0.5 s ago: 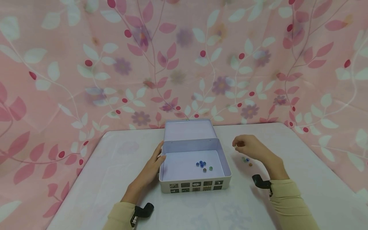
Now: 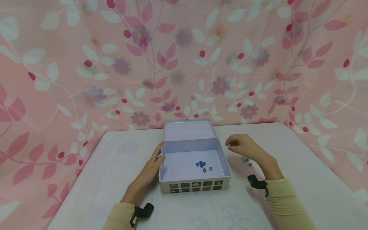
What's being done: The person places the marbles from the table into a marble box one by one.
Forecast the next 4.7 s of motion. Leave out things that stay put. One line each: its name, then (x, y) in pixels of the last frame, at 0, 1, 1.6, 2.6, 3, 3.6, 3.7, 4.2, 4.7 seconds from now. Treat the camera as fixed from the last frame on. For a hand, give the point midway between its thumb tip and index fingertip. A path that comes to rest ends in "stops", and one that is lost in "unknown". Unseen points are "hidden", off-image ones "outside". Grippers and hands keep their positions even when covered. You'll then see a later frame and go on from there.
green glass marble: (229, 146) (218, 146) (213, 148) (205, 150) (201, 152) (198, 156) (197, 156) (194, 160) (194, 162)
right hand: (227, 148) (216, 148) (210, 150) (202, 153) (199, 155) (195, 159) (194, 159) (192, 162) (191, 165)

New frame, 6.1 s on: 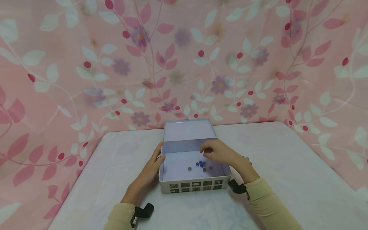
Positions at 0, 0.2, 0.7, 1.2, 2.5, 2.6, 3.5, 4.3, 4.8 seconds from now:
blue glass marble: (248, 158) (248, 158) (248, 158) (248, 158) (248, 158) (248, 158) (247, 157) (246, 153) (241, 149)
right hand: (201, 155) (204, 153) (211, 149) (219, 145) (242, 151) (243, 153) (247, 160) (247, 156) (240, 152)

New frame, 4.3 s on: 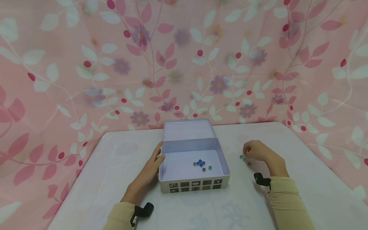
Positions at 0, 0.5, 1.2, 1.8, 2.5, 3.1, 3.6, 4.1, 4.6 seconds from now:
blue glass marble: (246, 154) (240, 150) (229, 148) (222, 148) (208, 156) (203, 161) (199, 167) (199, 165) (199, 164)
right hand: (246, 156) (239, 152) (228, 150) (219, 151) (206, 160) (200, 165) (197, 170) (197, 169) (202, 160)

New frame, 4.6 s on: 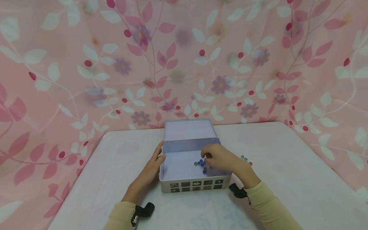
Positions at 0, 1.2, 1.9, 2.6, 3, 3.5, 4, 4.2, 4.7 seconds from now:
amber glass marble: (251, 164) (251, 164) (251, 164) (250, 163) (249, 161) (247, 158) (240, 154) (237, 153) (229, 151)
right hand: (203, 160) (233, 147) (250, 162) (252, 165) (251, 165) (246, 161) (239, 157) (237, 156) (228, 153)

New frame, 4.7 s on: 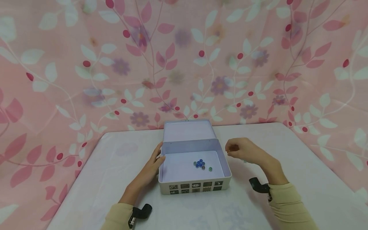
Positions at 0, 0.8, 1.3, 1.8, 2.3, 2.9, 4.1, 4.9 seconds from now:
amber glass marble: (228, 152) (213, 153) (206, 158) (204, 161) (201, 164) (199, 166) hidden (207, 166)
right hand: (227, 154) (210, 156) (204, 161) (202, 165) (199, 167) (196, 169) (198, 167) (206, 158)

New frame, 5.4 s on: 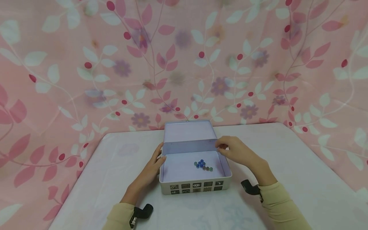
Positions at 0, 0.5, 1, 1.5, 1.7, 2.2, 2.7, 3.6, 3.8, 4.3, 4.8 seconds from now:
pale green glass marble: (245, 160) (245, 160) (245, 160) (244, 160) (244, 159) (244, 159) (243, 158) (238, 150) (237, 149) (230, 148) (222, 149)
right hand: (216, 151) (228, 148) (237, 152) (243, 158) (244, 160) (245, 161) (245, 161) (238, 152) (236, 151) (228, 150) (221, 151)

